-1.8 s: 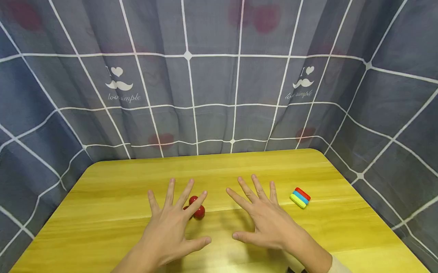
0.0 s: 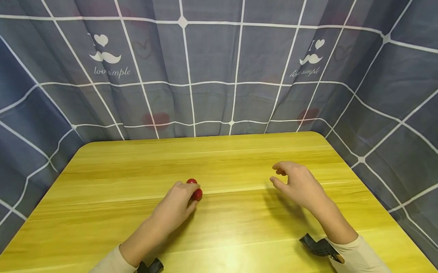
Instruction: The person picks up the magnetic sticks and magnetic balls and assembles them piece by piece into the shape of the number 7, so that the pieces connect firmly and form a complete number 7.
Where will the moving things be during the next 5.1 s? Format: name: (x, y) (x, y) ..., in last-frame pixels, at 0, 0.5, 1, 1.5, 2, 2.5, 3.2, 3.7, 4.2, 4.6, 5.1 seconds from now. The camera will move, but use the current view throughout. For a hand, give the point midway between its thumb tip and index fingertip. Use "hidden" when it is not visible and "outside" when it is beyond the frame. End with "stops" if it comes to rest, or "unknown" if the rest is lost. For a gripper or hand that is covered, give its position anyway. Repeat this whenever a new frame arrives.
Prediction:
red magnetic ball: (197, 195) (198, 198) (199, 200) (200, 204) (201, 205) (201, 206) (200, 205) stops
yellow-green magnetic stick: (296, 184) (296, 184) (296, 184) (296, 183) (290, 189) (280, 192) (250, 197) (237, 198) (221, 202) (213, 205) (211, 205)
left hand: (196, 199) (197, 204) (197, 206) (198, 209) (198, 211) (198, 211) (197, 211) (197, 211) (196, 211) (194, 212) (192, 213)
right hand: (271, 176) (276, 176) (293, 176) (298, 186) (292, 192) (280, 196) (250, 201) (237, 201) (221, 204) (214, 208) (209, 204)

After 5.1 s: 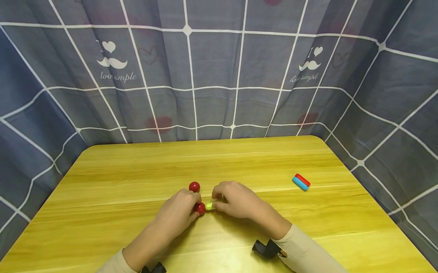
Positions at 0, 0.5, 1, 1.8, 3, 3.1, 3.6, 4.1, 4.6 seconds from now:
red magnetic ball: (194, 187) (194, 187) (194, 188) (213, 187) (232, 196) (233, 197) (231, 199) stops
right hand: (211, 205) (199, 189) (191, 188) (206, 188) (227, 199) (228, 200) (226, 204) (224, 205) (236, 198)

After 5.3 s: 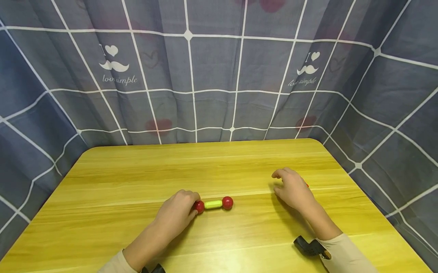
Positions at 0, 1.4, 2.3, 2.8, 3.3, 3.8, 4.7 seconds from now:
blue magnetic stick: hidden (287, 187) (268, 193) (261, 196) (254, 201) (246, 206) (235, 223)
right hand: (274, 184) (286, 191) (266, 196) (258, 200) (252, 204) (243, 209) (233, 225)

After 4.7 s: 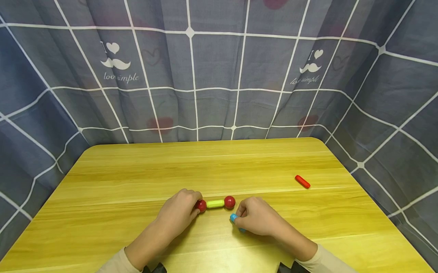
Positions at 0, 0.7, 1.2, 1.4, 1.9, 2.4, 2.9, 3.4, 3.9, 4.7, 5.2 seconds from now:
blue magnetic stick: (237, 222) (234, 223) (230, 221) (230, 220) (226, 216) stops
red magnetic stick: (302, 181) (302, 181) (302, 181) (302, 181) (302, 181) (302, 181) (302, 181) (301, 181) (300, 180) (290, 182) (278, 186)
right hand: (234, 224) (235, 225) (232, 224) (231, 222) (230, 219) (233, 216) (260, 191) (292, 178) (300, 183) (289, 186) (274, 188)

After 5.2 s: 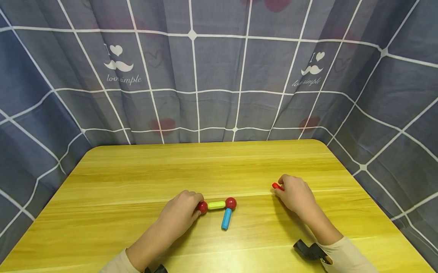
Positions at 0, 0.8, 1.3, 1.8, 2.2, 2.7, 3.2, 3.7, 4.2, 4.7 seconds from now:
red magnetic stick: (279, 187) (262, 200) (256, 207) (250, 215) (247, 225) (241, 231) (233, 242) (227, 243) (223, 242) (221, 242)
right hand: (276, 190) (261, 204) (255, 212) (251, 221) (247, 230) (241, 237) (234, 247) (226, 248) (224, 245) (218, 242)

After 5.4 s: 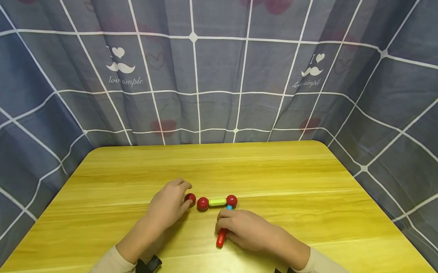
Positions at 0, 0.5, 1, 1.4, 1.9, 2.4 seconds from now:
red magnetic ball: (190, 199) (190, 202) (194, 213) (199, 221) (206, 233) hidden
blue magnetic stick: (229, 210) (229, 208) (230, 205) (231, 202) (231, 200) hidden
red magnetic stick: (222, 237) (222, 235) (221, 232) (222, 230) (222, 227) hidden
left hand: (189, 198) (188, 206) (192, 217) (198, 226) (204, 240) unknown
right hand: (217, 239) (217, 236) (217, 234) (218, 231) (219, 229) unknown

